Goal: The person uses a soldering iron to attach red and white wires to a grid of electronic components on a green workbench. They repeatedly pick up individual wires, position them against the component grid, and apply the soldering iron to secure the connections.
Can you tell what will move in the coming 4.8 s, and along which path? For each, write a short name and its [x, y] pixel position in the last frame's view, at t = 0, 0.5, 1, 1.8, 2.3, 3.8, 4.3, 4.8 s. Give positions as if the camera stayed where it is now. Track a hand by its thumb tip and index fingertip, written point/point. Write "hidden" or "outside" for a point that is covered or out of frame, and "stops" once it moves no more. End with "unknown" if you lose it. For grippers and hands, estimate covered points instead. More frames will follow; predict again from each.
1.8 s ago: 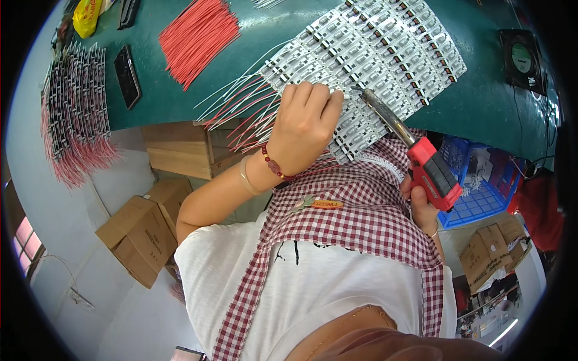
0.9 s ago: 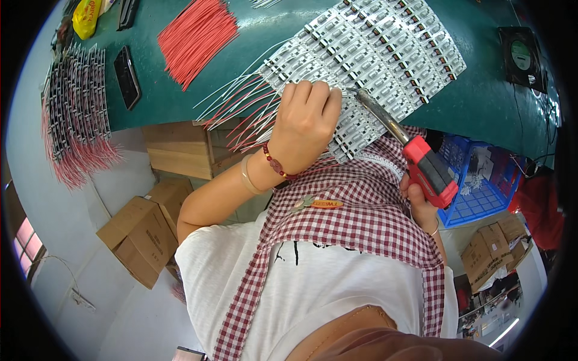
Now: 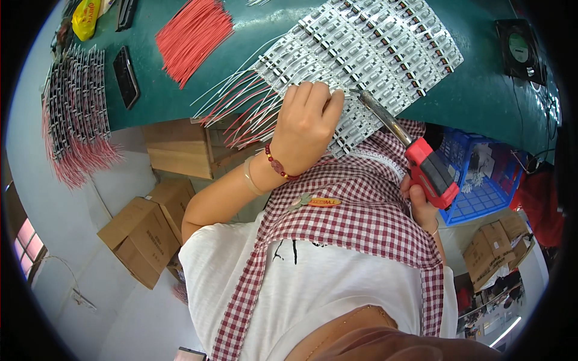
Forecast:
red soldering gun: [426, 167] [429, 169] [433, 174] [433, 181] [428, 177] [428, 182] stops
small bunch of white wires: [268, 119] [268, 119] [270, 125] [271, 126] [271, 128] [279, 138] stops
left hand: [329, 109]/[340, 94] [328, 108]/[340, 95] [331, 115]/[343, 100] [331, 114]/[340, 101] [332, 115]/[341, 101] [340, 122]/[351, 110] [342, 119]/[350, 110] [342, 118]/[345, 117]
right hand: [404, 188]/[400, 177] [401, 185]/[403, 178] [412, 194]/[406, 186] [410, 198]/[406, 191] [401, 193]/[403, 186] [407, 199]/[403, 194] stops

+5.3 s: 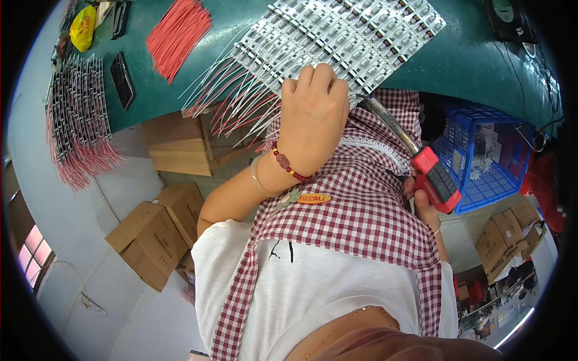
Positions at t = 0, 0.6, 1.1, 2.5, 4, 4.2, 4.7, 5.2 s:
red soldering gun: [433, 173] [429, 173] [436, 174] [492, 111] [493, 111] [490, 104] [492, 103] [492, 95]
small bunch of red wires: hidden hidden hidden [164, 11] [223, 39] [221, 38] [184, 13] [162, 12]
left hand: [340, 98]/[339, 95] [340, 97]/[341, 93] [340, 97]/[341, 94] [161, 15]/[162, 12] [282, 19]/[281, 10] [284, 16]/[281, 11] [186, 23]/[183, 18] [160, 20]/[167, 4]
right hand: [409, 190]/[407, 184] [406, 190]/[405, 183] [416, 192]/[410, 179] [491, 127]/[461, 94] [492, 125]/[460, 92] [490, 120]/[457, 87] [491, 120]/[457, 88] [494, 115]/[456, 83]

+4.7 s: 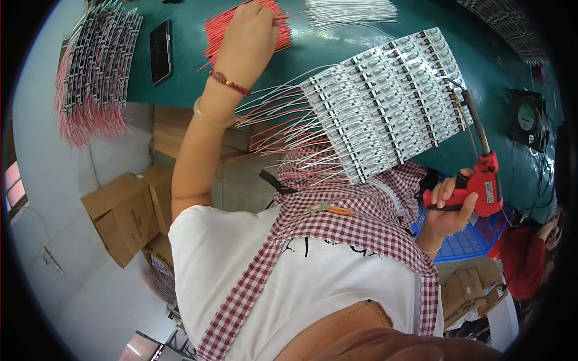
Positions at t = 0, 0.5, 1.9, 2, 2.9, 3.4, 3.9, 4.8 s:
red soldering gun: [484, 185] [486, 181] [475, 171] [470, 175] [462, 7] [476, 23] [511, 52] [506, 164]
small bunch of red wires: [277, 17] [272, 10] [423, 184] [422, 180] [383, 112] [395, 109] [424, 127] [457, 172]
left hand: [275, 28]/[274, 21] [269, 19]/[278, 5] [423, 204]/[438, 176] [418, 198]/[432, 173] [413, 94]/[406, 60] [430, 89]/[427, 62] [459, 113]/[457, 87] [458, 189]/[463, 170]
right hand: [480, 196]/[464, 167] [483, 194]/[465, 165] [473, 202]/[468, 164] [450, 191]/[476, 176] [512, 242]/[495, 238] unknown

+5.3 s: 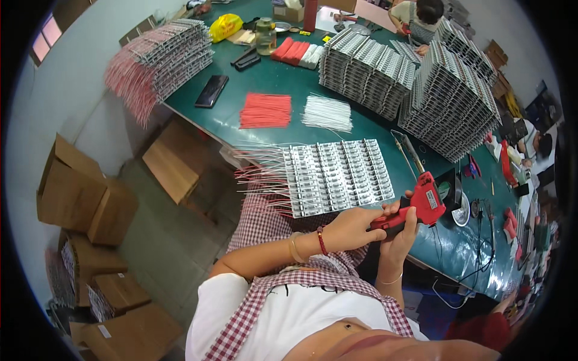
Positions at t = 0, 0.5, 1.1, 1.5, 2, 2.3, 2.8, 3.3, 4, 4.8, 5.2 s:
red soldering gun: [424, 200] [429, 211] [444, 235] [431, 224] [425, 193] [423, 211] [424, 217] [405, 201] [428, 204] [415, 211] [406, 193]
white component grid panel: [339, 176] [339, 176] [339, 176] [339, 176] [339, 176] [339, 176] [339, 176] [330, 174] [353, 176] [347, 182] [351, 182]
small bunch of red wires: [379, 223] [334, 204] [235, 198] hidden hidden hidden [254, 176] [288, 198] [315, 193] [310, 178] [300, 148]
left hand: [383, 234]/[380, 221] [330, 211]/[327, 210] [242, 205]/[241, 205] [221, 253]/[217, 256] [219, 255]/[216, 258] [225, 242]/[224, 245] [253, 191]/[251, 181] [320, 217]/[334, 205] [344, 216]/[359, 203] [336, 197]/[345, 195] [333, 157]/[341, 154]
right hand: [416, 208]/[409, 193] [425, 211]/[416, 200] [441, 235]/[435, 222] [425, 232]/[415, 218] [420, 198]/[408, 193] [422, 223]/[410, 212] [420, 223]/[408, 212] [399, 204]/[389, 198] [425, 207]/[413, 201] [411, 211]/[402, 206] [396, 198]/[390, 198]

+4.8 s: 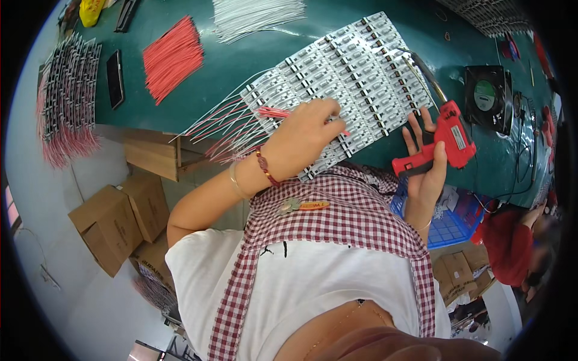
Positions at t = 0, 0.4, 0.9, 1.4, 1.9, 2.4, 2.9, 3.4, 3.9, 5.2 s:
red soldering gun: [452, 137] [438, 117] [410, 105] [411, 113] [411, 129] [385, 138] [388, 142] [401, 140] [392, 148] [388, 151]
small bunch of red wires: [277, 114] [244, 78] [247, 73] [249, 74] [212, 109] [222, 111] [223, 111] [225, 110] [228, 112] [232, 112]
left hand: [326, 128]/[339, 121] [303, 63]/[315, 55] [307, 62]/[313, 49] [305, 64]/[314, 51] [271, 86]/[282, 74] [275, 87]/[283, 76] [277, 89]/[282, 78] [278, 87]/[283, 78] [282, 93]/[291, 80] [287, 93]/[295, 84]
right hand: [445, 140]/[432, 122] [422, 132]/[412, 118] [388, 122]/[388, 128] [384, 131]/[388, 128] [386, 147]/[381, 127] [358, 163]/[360, 156] [357, 164]/[360, 161] [372, 161]/[376, 136] [367, 165]/[368, 146] [364, 167]/[366, 163]

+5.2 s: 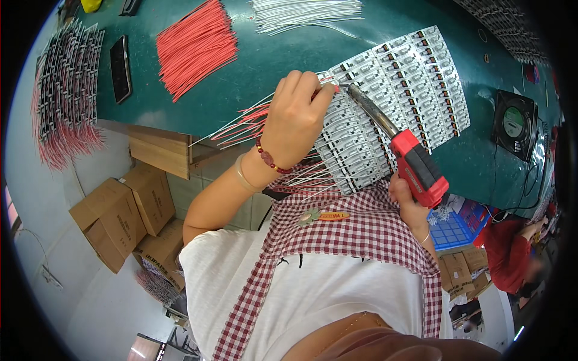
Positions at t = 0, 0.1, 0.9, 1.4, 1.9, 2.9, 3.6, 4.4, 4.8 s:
red soldering gun: [416, 165] [421, 168] [430, 173] [422, 172] [428, 179] [433, 188] [423, 189] [429, 197] [424, 192]
small bunch of red wires: [257, 116] [257, 116] [225, 132] [266, 116] [265, 114] [273, 129] [278, 148] [285, 148] [284, 150]
left hand: [321, 98]/[331, 89] [326, 98]/[329, 91] [294, 115]/[305, 100] [332, 110]/[340, 98] [326, 104]/[341, 95] [335, 114]/[343, 106] [342, 122]/[352, 112] [348, 135]/[359, 124] [346, 130]/[358, 122]
right hand: [392, 180]/[393, 175] [394, 182]/[395, 175] [407, 190]/[407, 164] [396, 188]/[394, 185] [402, 193]/[402, 177] [405, 203]/[402, 198] [397, 205]/[404, 185] [405, 211]/[403, 204] [398, 206]/[401, 197]

